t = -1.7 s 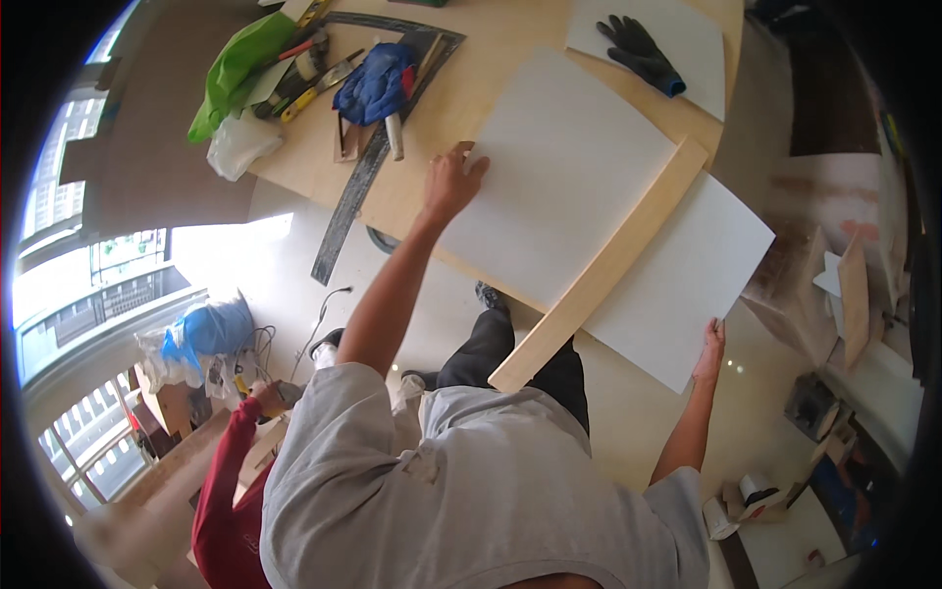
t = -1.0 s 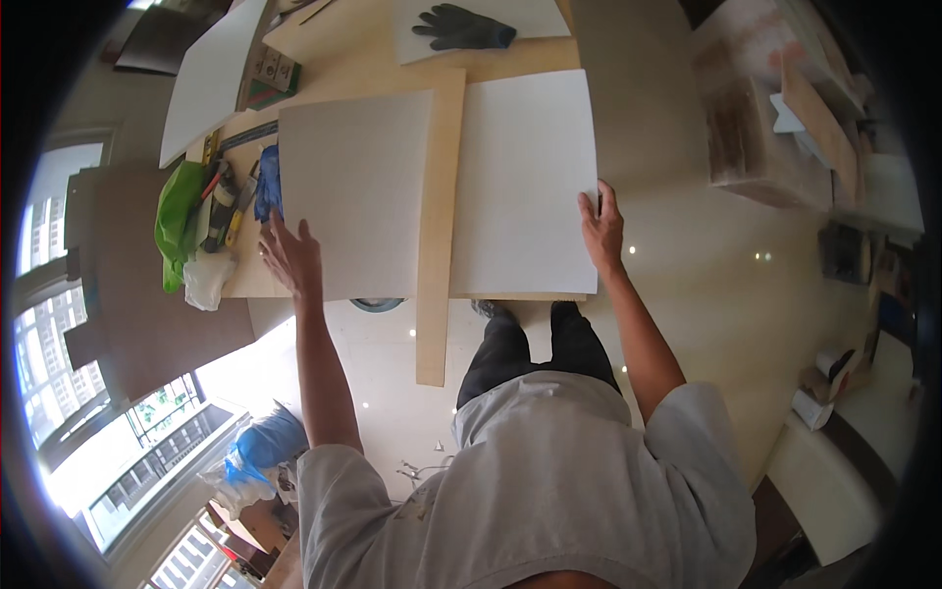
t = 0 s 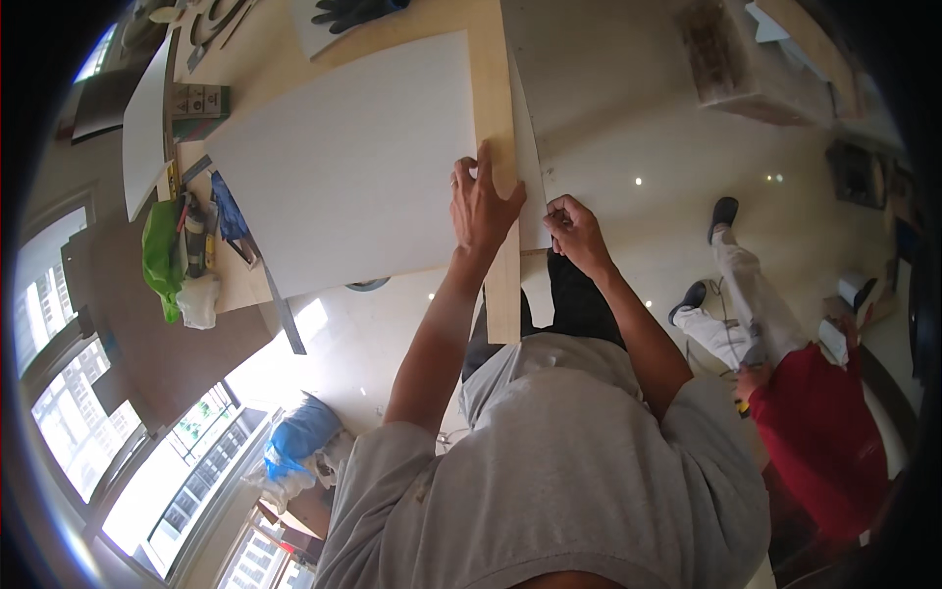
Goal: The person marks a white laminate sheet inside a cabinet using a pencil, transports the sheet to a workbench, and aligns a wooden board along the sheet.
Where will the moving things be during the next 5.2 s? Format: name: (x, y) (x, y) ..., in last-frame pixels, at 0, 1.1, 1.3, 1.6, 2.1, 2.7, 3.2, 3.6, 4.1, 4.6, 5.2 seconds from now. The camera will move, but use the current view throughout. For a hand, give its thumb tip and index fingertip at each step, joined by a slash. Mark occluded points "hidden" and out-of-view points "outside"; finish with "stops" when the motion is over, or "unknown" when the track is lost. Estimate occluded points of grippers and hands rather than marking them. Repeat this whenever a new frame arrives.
long wooden board: (497, 162) (501, 154) (484, 163) (486, 174) (507, 172) (507, 172) (505, 147) (502, 141) stops
left hand: (521, 184)/(485, 141) (521, 162)/(476, 122) (486, 152)/(471, 126) (477, 142)/(490, 144) (496, 151)/(466, 120) (497, 131)/(482, 94) (497, 128)/(486, 94) (498, 128)/(461, 87) (502, 130)/(486, 92) stops
right hand: (544, 215)/(546, 212) (542, 226)/(538, 225) (543, 254)/(540, 244) (528, 277)/(538, 252) (525, 280)/(531, 267) (526, 266)/(537, 247) (528, 260)/(539, 235) (527, 265)/(545, 233) (524, 263)/(539, 238) (529, 260)/(539, 240) (530, 258)/(535, 238)

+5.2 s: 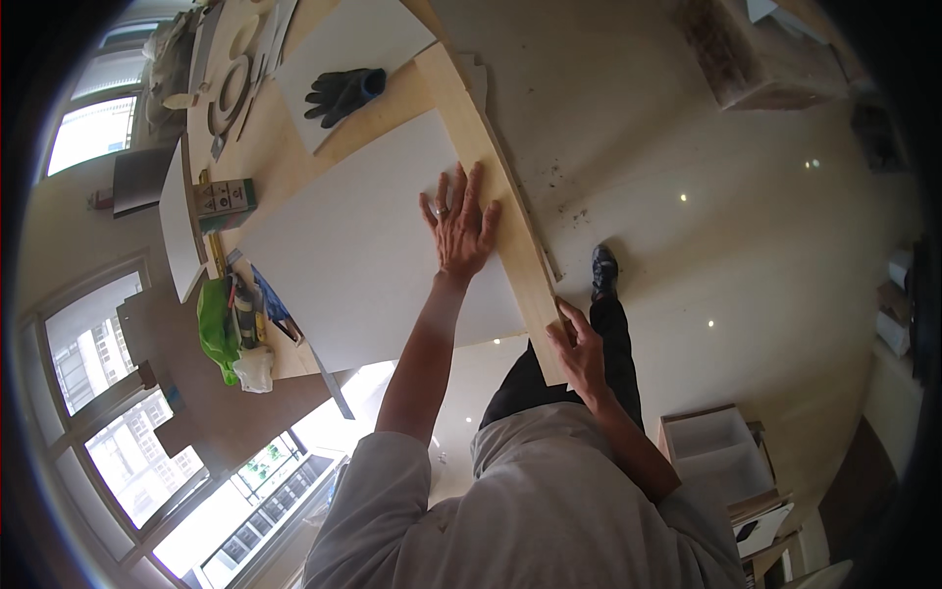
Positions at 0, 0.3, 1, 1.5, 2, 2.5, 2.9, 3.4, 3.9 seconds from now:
long wooden board: (503, 209) (502, 206) (506, 205) (506, 206) (509, 221) (509, 234) (505, 237) stops
right hand: (550, 325)/(555, 303) (551, 323)/(558, 295) (549, 327)/(556, 301) (549, 326)/(554, 301) (548, 326)/(554, 298) (541, 327)/(553, 295) (537, 330)/(549, 301) (534, 333)/(553, 302) (531, 337)/(555, 302)

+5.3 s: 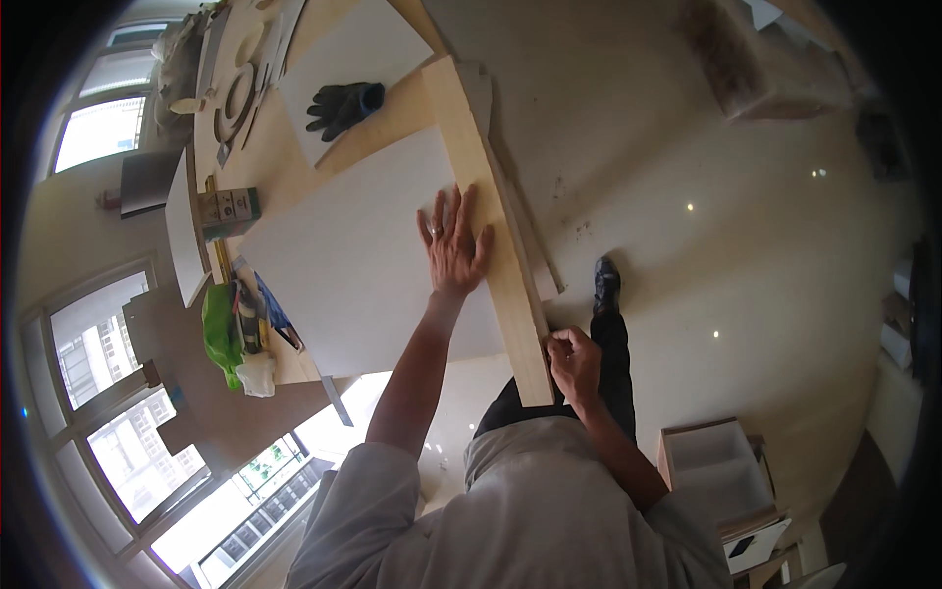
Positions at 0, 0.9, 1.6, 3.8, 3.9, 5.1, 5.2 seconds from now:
long wooden board: (496, 228) (504, 244) (505, 246) (498, 222) stops
right hand: (554, 333)/(555, 334) (554, 330)/(554, 329) (545, 345)/(551, 336) stops

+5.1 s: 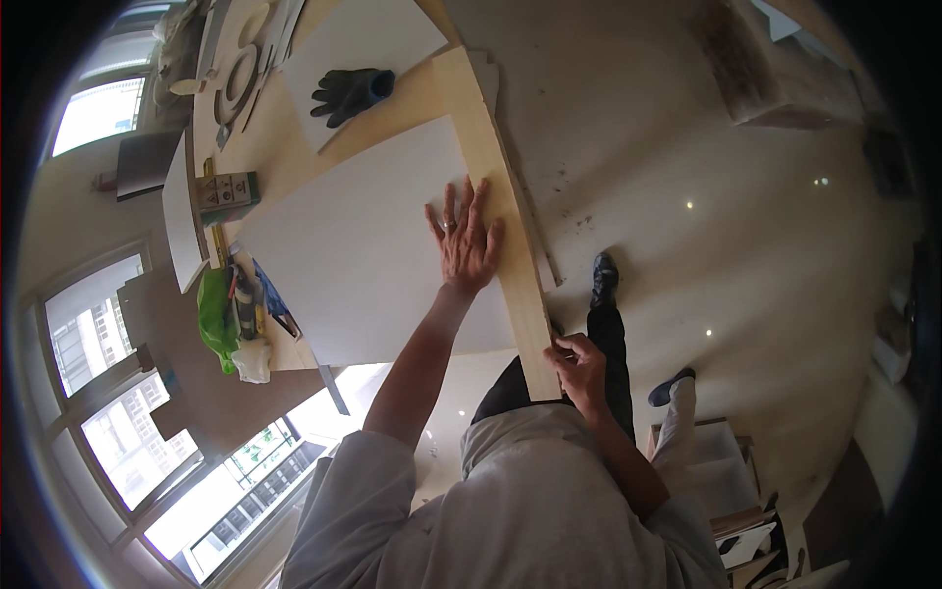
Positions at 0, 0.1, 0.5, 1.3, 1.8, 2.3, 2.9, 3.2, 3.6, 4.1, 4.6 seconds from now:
long wooden board: (505, 218) (505, 219) (508, 223) (507, 235) (508, 269) (506, 340) stops
left hand: (500, 217)/(481, 180) (500, 218)/(481, 179) (502, 216)/(483, 176) (489, 205)/(481, 167) (502, 198)/(494, 171) (485, 151)/(474, 127) (505, 181)/(490, 153) (558, 200)/(545, 167) (651, 327)/(665, 311) (528, 389)/(529, 375) (510, 437)/(512, 428)

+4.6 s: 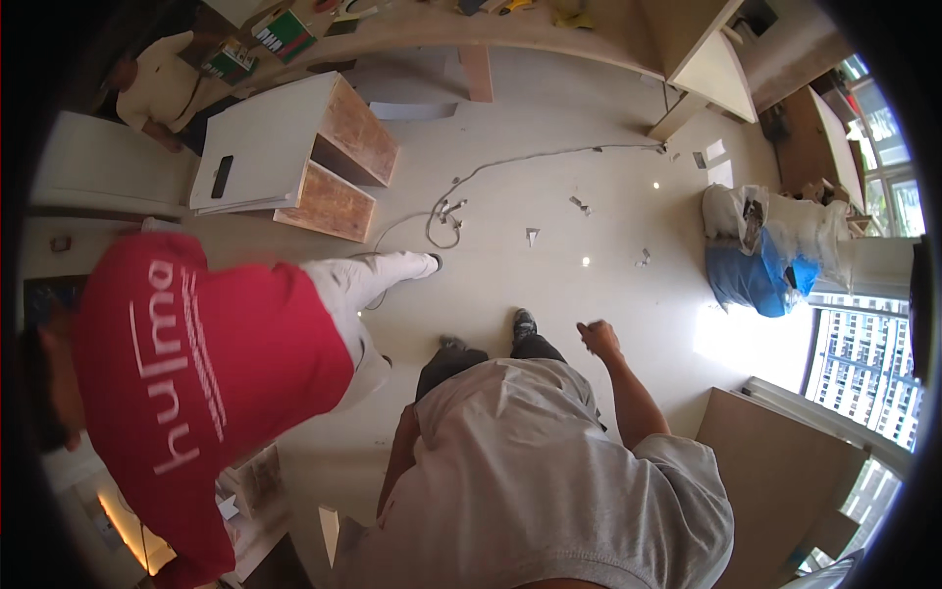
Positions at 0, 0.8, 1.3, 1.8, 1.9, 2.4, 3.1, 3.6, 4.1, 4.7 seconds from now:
metal file with yellow-black handle: hidden hidden hidden hidden hidden hidden (387, 173) (378, 291) (309, 397) (321, 486)
left hand: (424, 405)/(426, 403) (362, 74)/(354, 67) unknown
right hand: (578, 321)/(586, 336) (613, 104)/(613, 110) (613, 25)/(614, 32) (581, 26)/(591, 31) (585, 27)/(588, 29) outside (394, 178)/(388, 177) (379, 306)/(385, 304) (310, 402)/(312, 398) (324, 491)/(325, 486)

